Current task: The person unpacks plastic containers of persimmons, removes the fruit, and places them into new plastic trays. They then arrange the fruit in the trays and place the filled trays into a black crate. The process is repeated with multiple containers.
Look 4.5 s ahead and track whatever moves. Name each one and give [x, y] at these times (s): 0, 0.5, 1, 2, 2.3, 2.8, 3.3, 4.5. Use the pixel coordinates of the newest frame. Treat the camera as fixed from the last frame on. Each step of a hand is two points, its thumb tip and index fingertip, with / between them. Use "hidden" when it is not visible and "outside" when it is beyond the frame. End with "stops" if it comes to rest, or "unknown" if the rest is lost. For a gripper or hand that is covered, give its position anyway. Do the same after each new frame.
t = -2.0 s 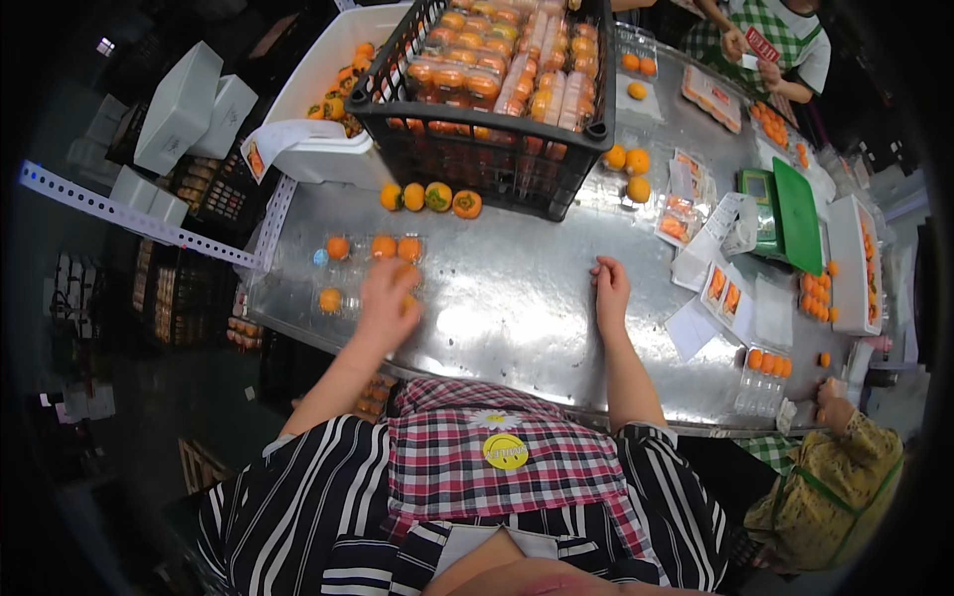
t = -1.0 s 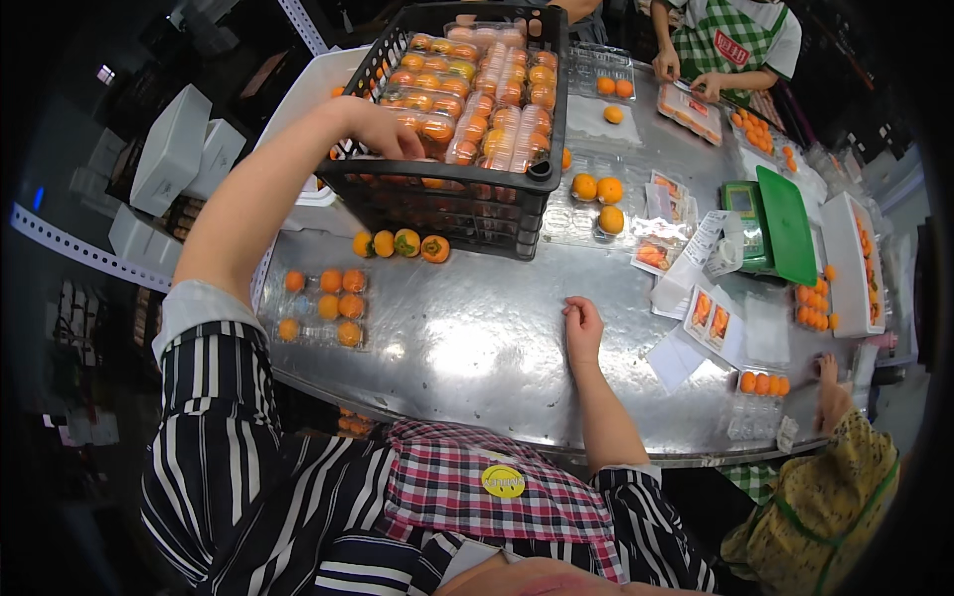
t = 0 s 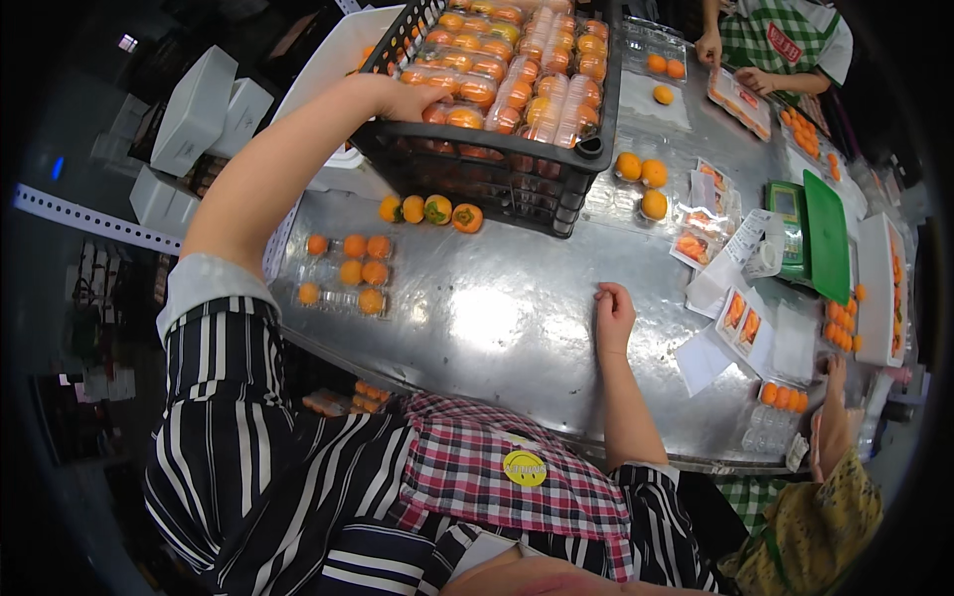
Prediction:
clear plastic clamshell of persimmons: [444, 115] [443, 109] [455, 104] [436, 122] [430, 128] stops
left hand: [438, 134]/[444, 104] [436, 127]/[444, 102] [444, 122]/[465, 81] [441, 118]/[453, 97] [424, 75]/[426, 66] [431, 94]/[443, 66] [419, 58]/[423, 48] [434, 46]/[436, 40]

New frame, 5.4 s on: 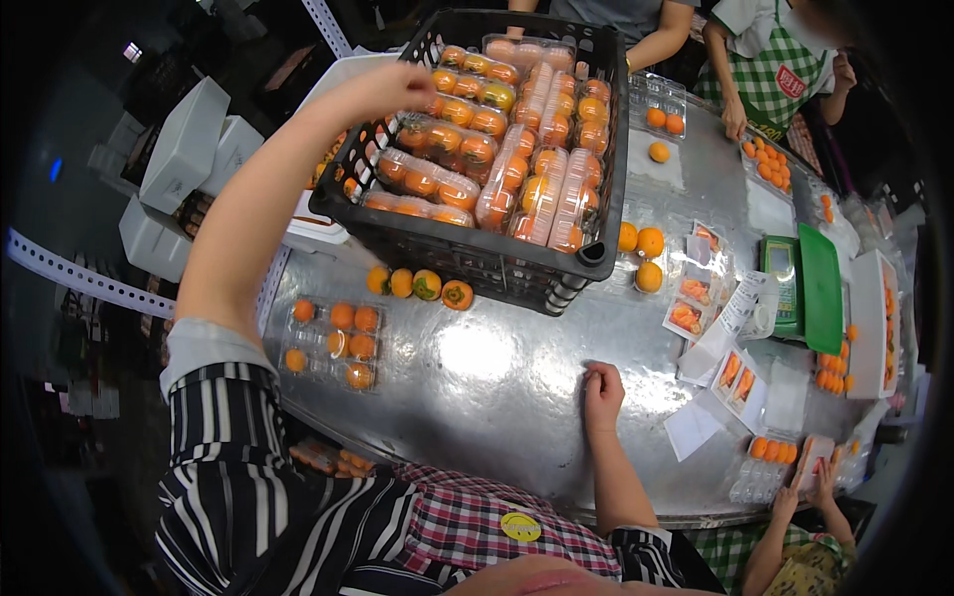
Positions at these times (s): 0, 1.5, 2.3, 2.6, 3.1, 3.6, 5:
clear plastic clamshell of persimmons: [428, 179] [428, 179] [428, 179] [428, 179] [428, 179] [430, 191] [417, 123]
left hand: [427, 106]/[424, 102] [533, 151]/[510, 146] [541, 167]/[523, 161] [543, 157]/[521, 158] [416, 167]/[423, 161] [419, 129]/[424, 126] [382, 23]/[368, 18]

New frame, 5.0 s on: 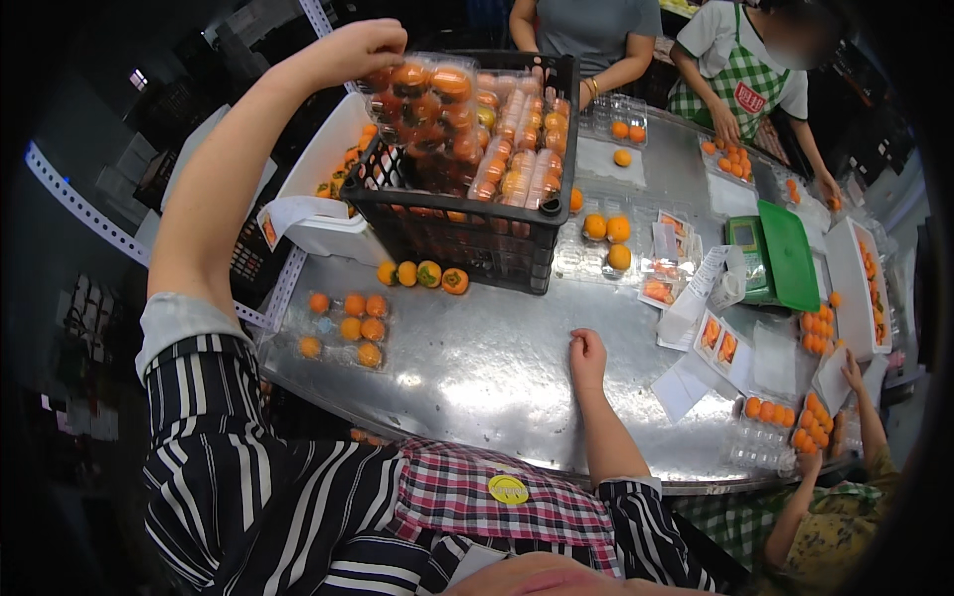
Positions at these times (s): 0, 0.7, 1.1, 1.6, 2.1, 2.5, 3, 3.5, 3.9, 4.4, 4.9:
clear plastic clamshell of persimmons: [425, 119] [372, 327] [450, 378] [510, 413] [510, 413] [510, 413] [510, 413] [510, 413] [510, 413] [567, 393] [574, 381]
thin white foam sheet: hidden hidden hidden [499, 424] [499, 424] [499, 424] [499, 424] [499, 424] [499, 424] [567, 393] [575, 378]
left hand: [398, 58]/[388, 54] [383, 222]/[389, 215] [505, 391]/[507, 373] [449, 412]/[453, 399] [482, 393]/[477, 382] [367, 372]/[378, 373] [332, 334]/[342, 340] [316, 334]/[318, 338] [306, 325]/[308, 327] [516, 413]/[517, 391] [510, 418]/[518, 420]
right hand: [580, 339]/[576, 334] [493, 381]/[483, 363] [530, 372]/[507, 358] [625, 399]/[628, 391] [574, 423]/[562, 422] [586, 421]/[575, 421] [609, 422]/[599, 424] [614, 428]/[602, 428] [612, 430]/[599, 431] [608, 432]/[597, 425] [590, 437]/[580, 427]

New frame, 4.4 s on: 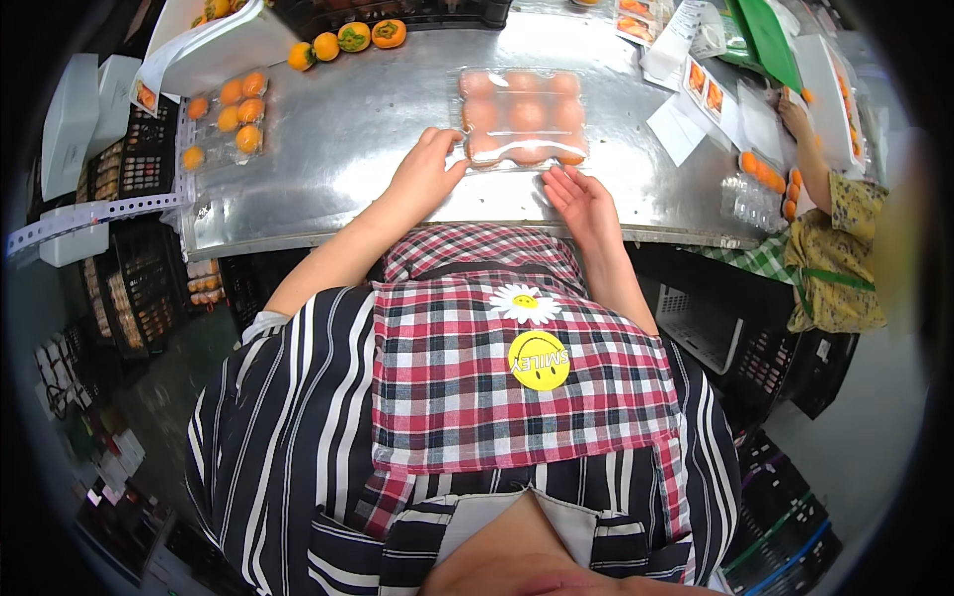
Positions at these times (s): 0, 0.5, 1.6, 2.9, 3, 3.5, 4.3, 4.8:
clear plastic clamshell of persimmons: [522, 118] [524, 119] [494, 128] [500, 116] [500, 116] [495, 119] stops
thin white foam sheet: [522, 113] [524, 114] [492, 124] [501, 112] [500, 111] [496, 115] stops
left hand: [462, 164]/[456, 139] [456, 172]/[467, 177] [510, 196]/[516, 171] [495, 178]/[495, 173] [495, 178]/[496, 172] [490, 181]/[492, 175] [490, 191]/[494, 185] [493, 187]/[495, 177]
right hand: [579, 174]/[564, 169] [560, 182]/[543, 173] [517, 88]/[509, 63] [509, 171]/[510, 149] [509, 172]/[509, 149] [507, 171]/[506, 156] [518, 177]/[513, 164] [520, 175]/[517, 163]

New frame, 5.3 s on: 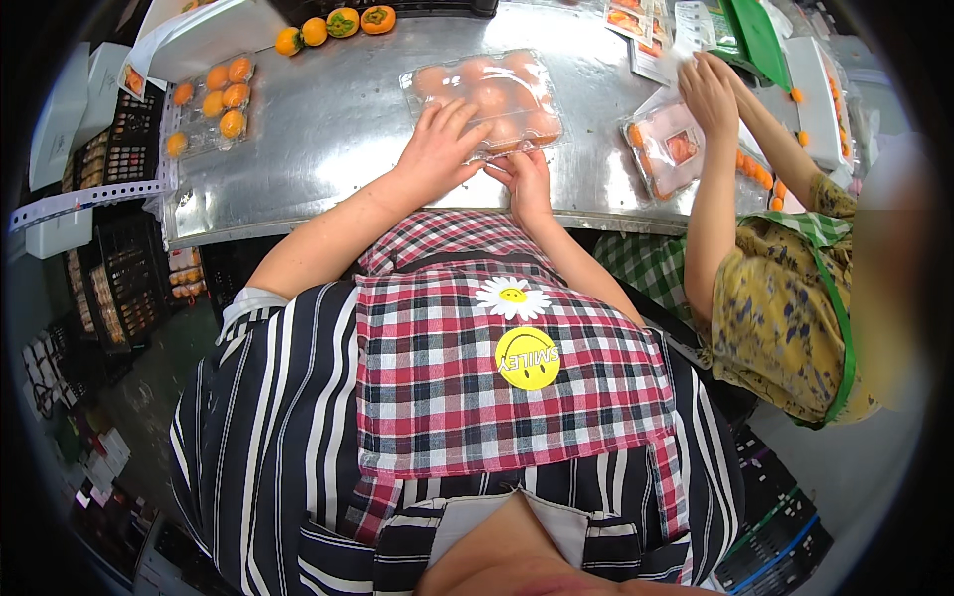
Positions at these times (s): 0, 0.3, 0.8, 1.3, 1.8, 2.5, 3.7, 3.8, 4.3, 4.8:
clear plastic clamshell of persimmons: [484, 104] [486, 104] [493, 112] [485, 108] [447, 112] [461, 113] [454, 121] [456, 129] [460, 164] [460, 164]
thin white foam sheet: [484, 98] [487, 99] [512, 87] [485, 91] [457, 90] [464, 84] [466, 15] [463, 25] [456, 47] [456, 47]
orange persimmon: hidden hidden hidden hidden hidden hidden [460, 90] [460, 90] [460, 90] [473, 132]
left hand: [477, 160]/[492, 124] [478, 153]/[503, 128] [495, 93]/[501, 77] [474, 126]/[482, 115] [479, 191]/[489, 174] [491, 197]/[494, 181] [382, 143]/[380, 131] [380, 153]/[379, 144] [454, 143]/[459, 108] [471, 142]/[477, 112]
right hand: [512, 150]/[510, 138] [515, 151]/[513, 139] [514, 153]/[515, 145] [537, 159]/[567, 138] [525, 136]/[519, 117] [538, 130]/[537, 117] [552, 25]/[543, 37] [544, 27]/[534, 50] [578, 62]/[568, 60] [586, 91]/[577, 89]

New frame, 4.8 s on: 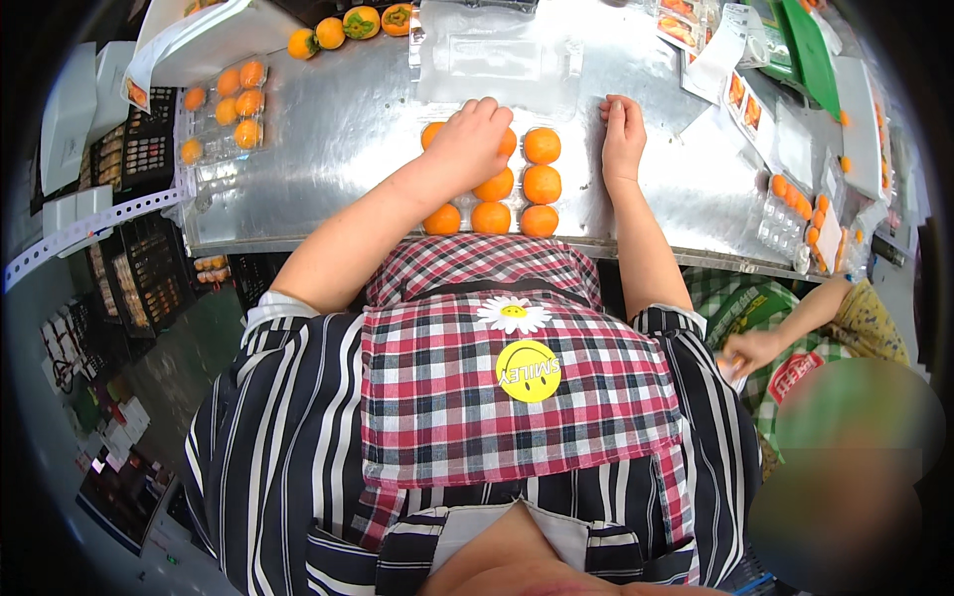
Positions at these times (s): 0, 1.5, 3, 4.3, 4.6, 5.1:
orange persimmon: [435, 136] [435, 136] [418, 110] hidden hidden hidden
left hand: [499, 152]/[506, 122] [304, 90]/[311, 89] [418, 134]/[411, 78] outside [278, 68]/[278, 61] [435, 195]/[434, 157]
right hand: [617, 105]/[608, 102] [606, 103]/[598, 102] [606, 104]/[598, 103] [605, 109]/[600, 109] [602, 112]/[596, 106] [528, 168]/[519, 153]

